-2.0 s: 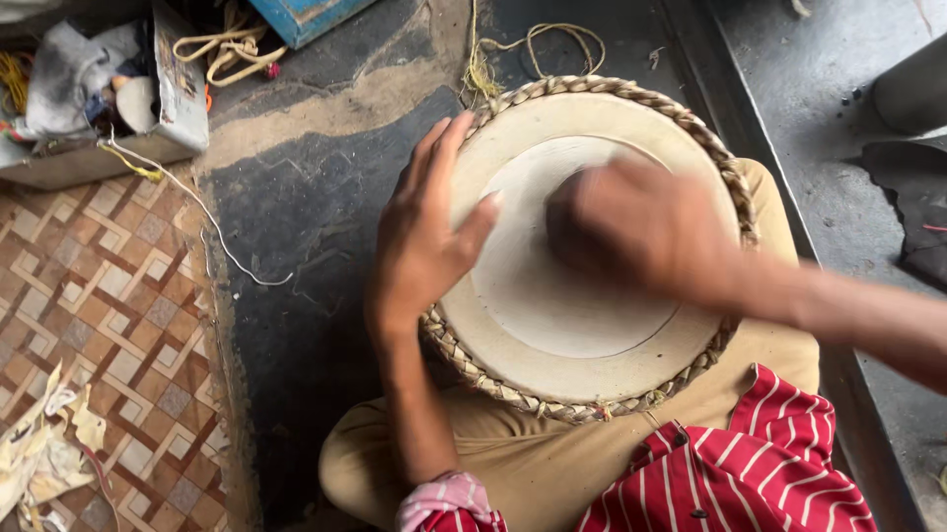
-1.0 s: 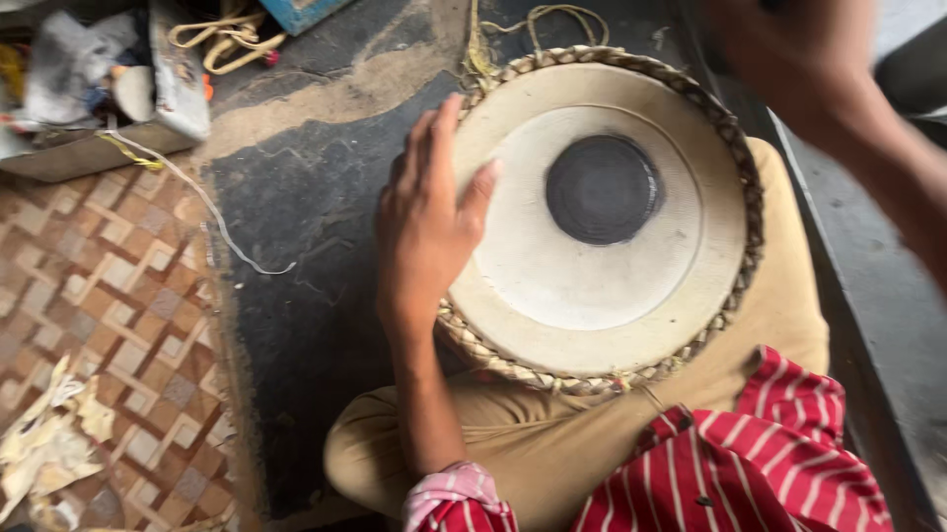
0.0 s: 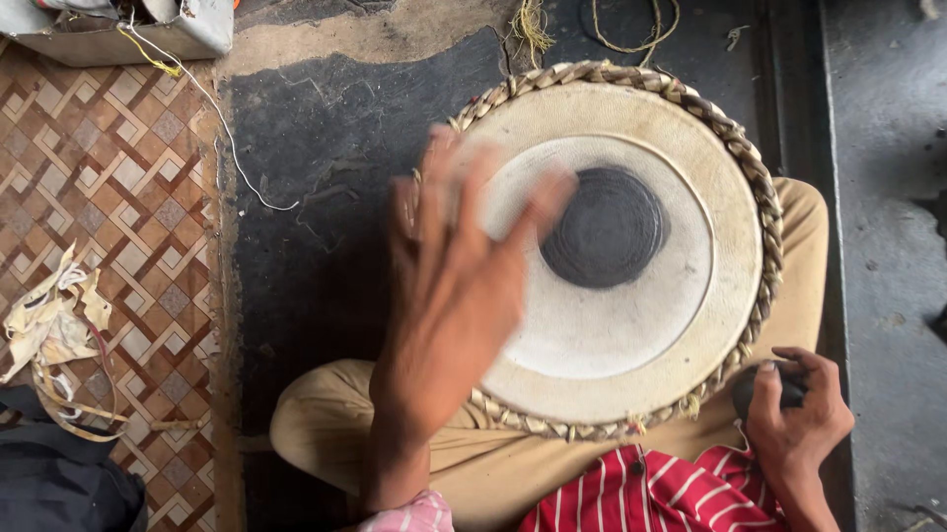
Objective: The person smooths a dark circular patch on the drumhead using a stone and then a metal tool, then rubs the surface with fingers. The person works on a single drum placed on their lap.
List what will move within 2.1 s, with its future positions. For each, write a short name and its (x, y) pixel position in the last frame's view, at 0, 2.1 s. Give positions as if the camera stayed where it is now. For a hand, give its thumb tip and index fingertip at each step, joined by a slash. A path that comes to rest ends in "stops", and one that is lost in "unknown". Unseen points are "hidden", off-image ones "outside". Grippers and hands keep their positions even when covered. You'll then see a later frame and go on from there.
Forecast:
tabla drum with braided rim and black patch: (604, 250) (570, 247)
smooth dark polishing stone: (771, 390) (714, 107)
left hand: (497, 251)/(560, 180) (461, 184)/(433, 122)
right hand: (779, 363)/(788, 360) (748, 100)/(742, 78)

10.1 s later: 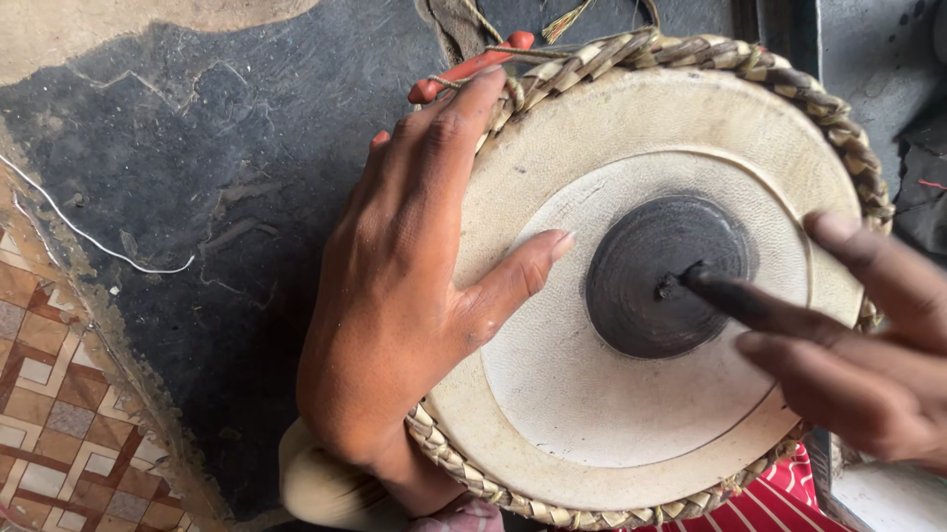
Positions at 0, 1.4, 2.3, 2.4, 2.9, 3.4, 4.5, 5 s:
tabla drum with braided rim and black patch: (645, 278) (636, 282) (632, 289) (632, 290) (629, 294) (640, 298) stops
left hand: (570, 244)/(487, 65) (564, 244)/(483, 72) (564, 238)/(482, 76) (564, 237)/(480, 78) (561, 233)/(479, 71) (534, 233)/(479, 62) (549, 232)/(476, 64) (549, 236)/(477, 71)
right hand: (758, 343)/(753, 322) (772, 314)/(742, 283) (751, 325)/(732, 284) (751, 322)/(729, 284) (761, 328)/(717, 290) (715, 332)/(681, 298) (710, 333)/(681, 299) (716, 338)/(687, 305)

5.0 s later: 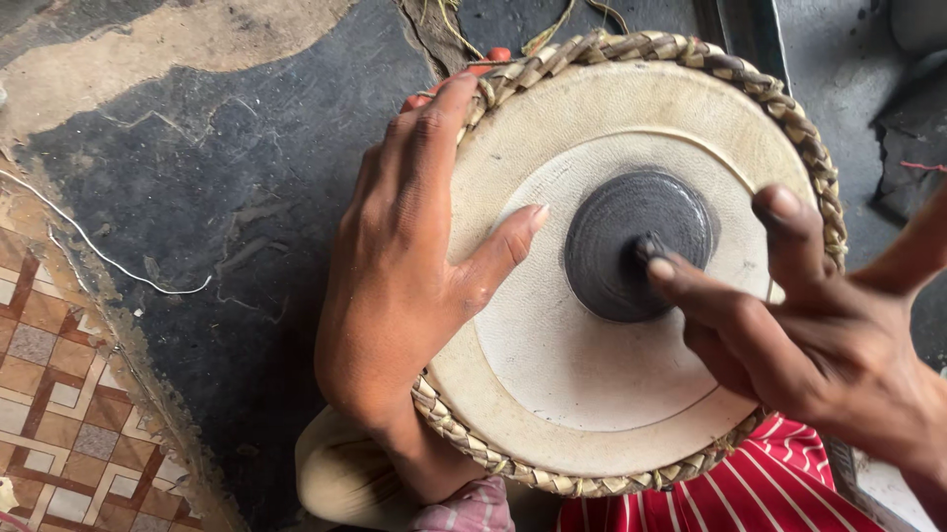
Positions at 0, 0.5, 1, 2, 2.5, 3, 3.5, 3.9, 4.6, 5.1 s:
right hand: (708, 312)/(676, 281) (701, 308)/(668, 271) (708, 307)/(672, 267) (713, 304)/(675, 272) (698, 297)/(668, 261) (689, 298)/(664, 263) (690, 303)/(664, 269) (694, 296)/(662, 263) (681, 294)/(654, 263) (685, 295)/(659, 271)

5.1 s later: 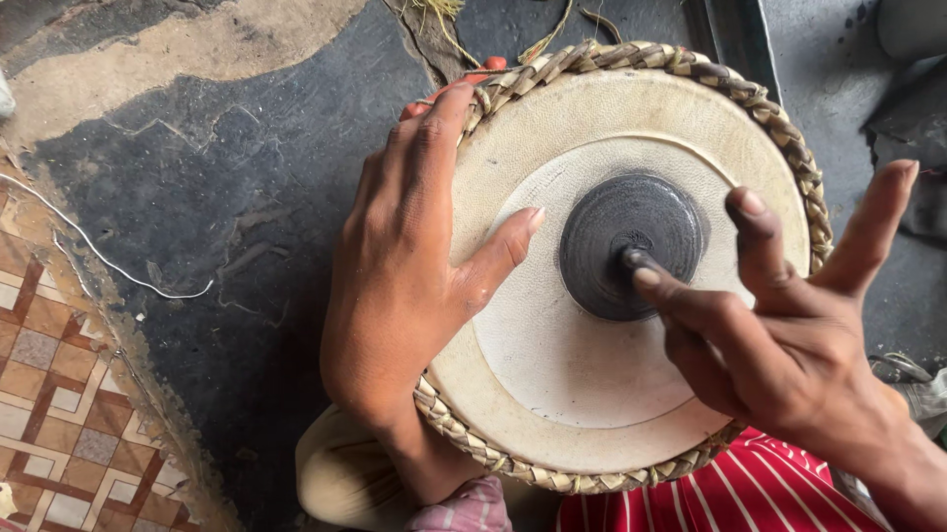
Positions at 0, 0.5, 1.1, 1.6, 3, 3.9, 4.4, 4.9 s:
left hand: (533, 222)/(458, 74) (532, 222)/(459, 76) (534, 221)/(459, 74) (535, 222)/(460, 77) (540, 222)/(460, 80) (472, 280)/(388, 210) (509, 197)/(450, 143) (512, 189)/(452, 123)
right hand: (680, 295)/(654, 271) (684, 289)/(656, 259) (681, 302)/(647, 269) (686, 292)/(660, 263) (669, 296)/(643, 266) (782, 270)/(802, 237) (667, 270)/(642, 264) (711, 286)/(687, 252)

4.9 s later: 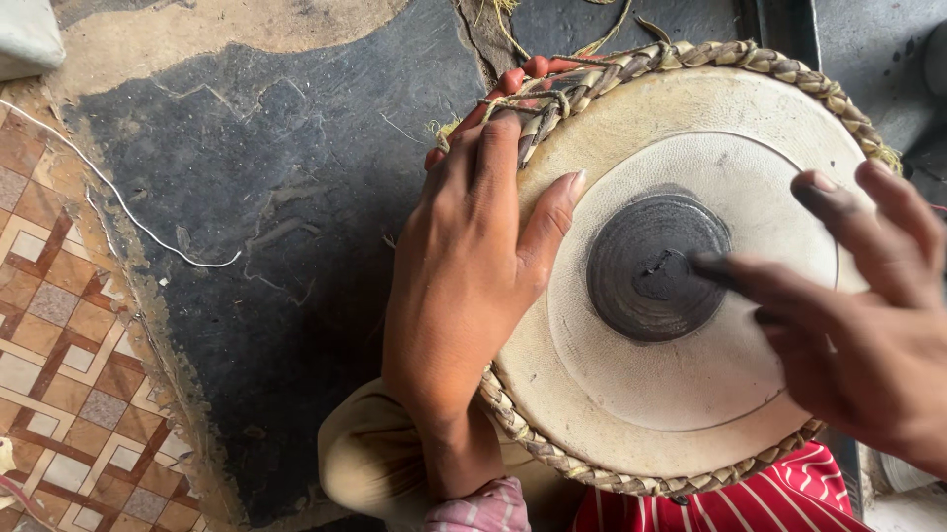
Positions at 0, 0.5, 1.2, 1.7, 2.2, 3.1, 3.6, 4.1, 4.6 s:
left hand: (571, 179)/(516, 107) (579, 174)/(531, 85) (574, 172)/(527, 86) (579, 175)/(530, 89) (572, 174)/(524, 89) (554, 169)/(472, 87) (559, 172)/(541, 111) stops
right hand: (760, 297)/(740, 260) (731, 299)/(689, 273) (718, 313)/(691, 286) (716, 307)/(684, 277) (710, 307)/(681, 273) (764, 299)/(776, 255) (696, 357)/(665, 326) (707, 364)/(676, 336) (706, 356)/(677, 333)

